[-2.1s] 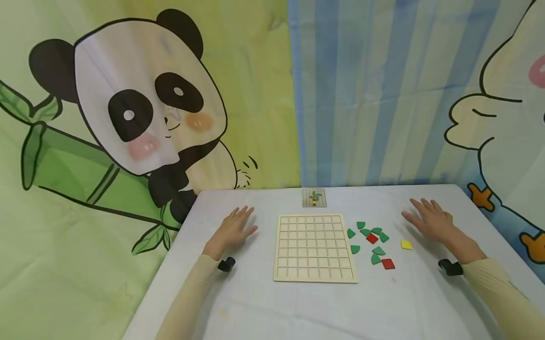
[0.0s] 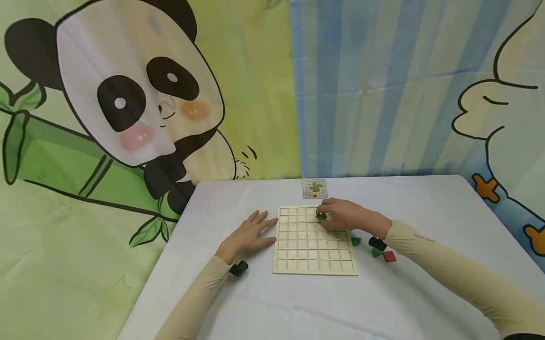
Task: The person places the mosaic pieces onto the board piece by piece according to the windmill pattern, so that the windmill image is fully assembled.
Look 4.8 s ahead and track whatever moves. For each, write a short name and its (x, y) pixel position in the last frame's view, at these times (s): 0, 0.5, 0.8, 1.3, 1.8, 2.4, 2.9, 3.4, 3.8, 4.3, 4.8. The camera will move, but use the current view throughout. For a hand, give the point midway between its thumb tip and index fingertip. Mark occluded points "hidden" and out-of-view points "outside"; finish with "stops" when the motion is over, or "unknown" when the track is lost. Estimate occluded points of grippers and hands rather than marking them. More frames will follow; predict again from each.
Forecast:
green quarter-circle tile: (321, 217) (311, 219) stops
green quarter-circle tile: (352, 225) (352, 225) (352, 225) (352, 225) (354, 218) (314, 226) stops
green quarter-circle tile: (367, 223) (367, 223) (367, 223) (367, 223) (367, 223) (367, 223) (367, 223) (367, 223) (367, 220) (367, 215) (367, 211)
right hand: (319, 221) (310, 221) (308, 220) (351, 223) (353, 221) (315, 230) (306, 228) (308, 227) (350, 217) (361, 218) (366, 213)

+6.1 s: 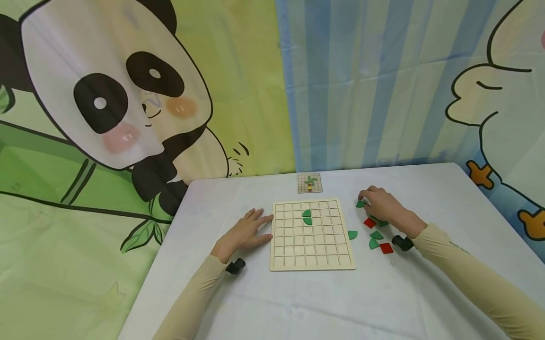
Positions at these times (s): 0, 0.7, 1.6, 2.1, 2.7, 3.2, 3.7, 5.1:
green quarter-circle tile: (361, 203) (357, 205) (308, 230) stops
right hand: (360, 204) (354, 208) (304, 232) (304, 234) (306, 229) (359, 224) (350, 236) (354, 227)

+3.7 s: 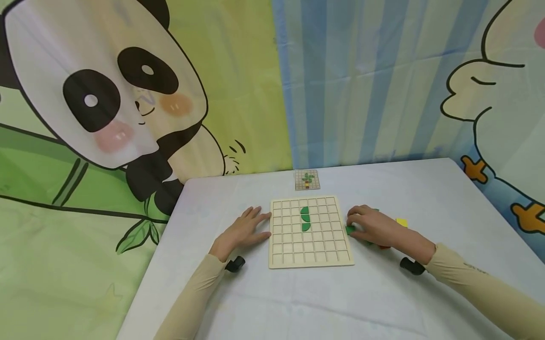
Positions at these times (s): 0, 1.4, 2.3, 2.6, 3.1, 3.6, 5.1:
green quarter-circle tile: (350, 230) (352, 222) (306, 224) (295, 227) stops
green quarter-circle tile: (374, 211) (374, 211) (374, 211) (374, 211) (374, 211) (374, 211) (359, 199)
right hand: (348, 232) (352, 223) (306, 228) (293, 229) (295, 230) (316, 223) (360, 202)

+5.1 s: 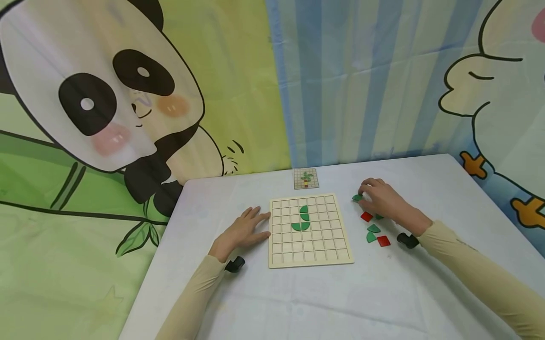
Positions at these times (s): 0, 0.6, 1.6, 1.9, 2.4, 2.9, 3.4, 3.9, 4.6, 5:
green quarter-circle tile: (358, 197) (345, 201) (315, 216) stops
green quarter-circle tile: (379, 216) (379, 216) (379, 216) (379, 216) (379, 215) (379, 214) (371, 205) (372, 206) (371, 204) (347, 208)
right hand: (359, 200) (345, 204) (314, 218) (313, 217) (361, 212) (378, 219) (371, 212) (372, 211) (367, 208) (343, 211)

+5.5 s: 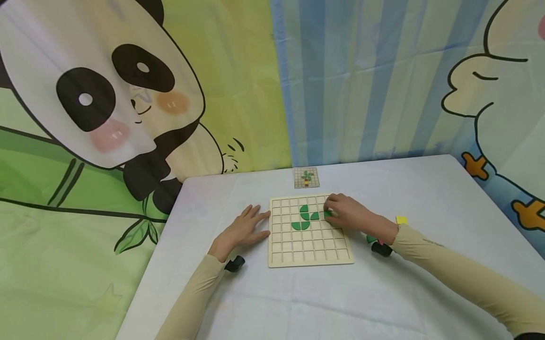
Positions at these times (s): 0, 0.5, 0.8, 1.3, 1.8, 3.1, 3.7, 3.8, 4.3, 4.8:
green quarter-circle tile: (374, 229) (374, 229) (374, 229) (374, 229) (372, 224) (366, 225) (364, 226) (362, 223) (356, 221) (320, 224)
right hand: (324, 217) (322, 218) (324, 213) (373, 231) (373, 224) (373, 225) (365, 230) (366, 230) (354, 224) (317, 227)

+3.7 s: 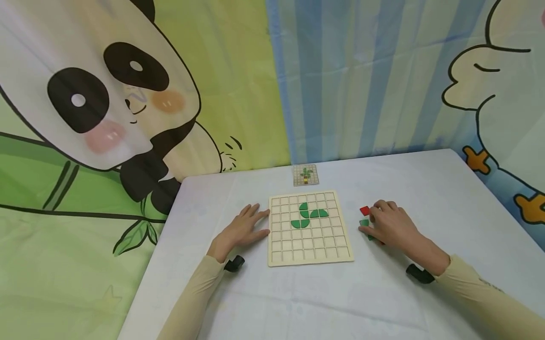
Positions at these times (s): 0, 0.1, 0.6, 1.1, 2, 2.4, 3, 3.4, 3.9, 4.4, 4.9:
green quarter-circle tile: (364, 223) (362, 220) (356, 218) (320, 222) (315, 223) stops
green quarter-circle tile: (370, 237) (370, 237) (370, 237) hidden hidden (371, 234) (363, 224) (359, 223) (321, 233) (316, 233) (316, 232)
right hand: (366, 227) (366, 227) (354, 221) (316, 225) (329, 216) (375, 240) (362, 226) (357, 227) (317, 236) (313, 236) (370, 209)

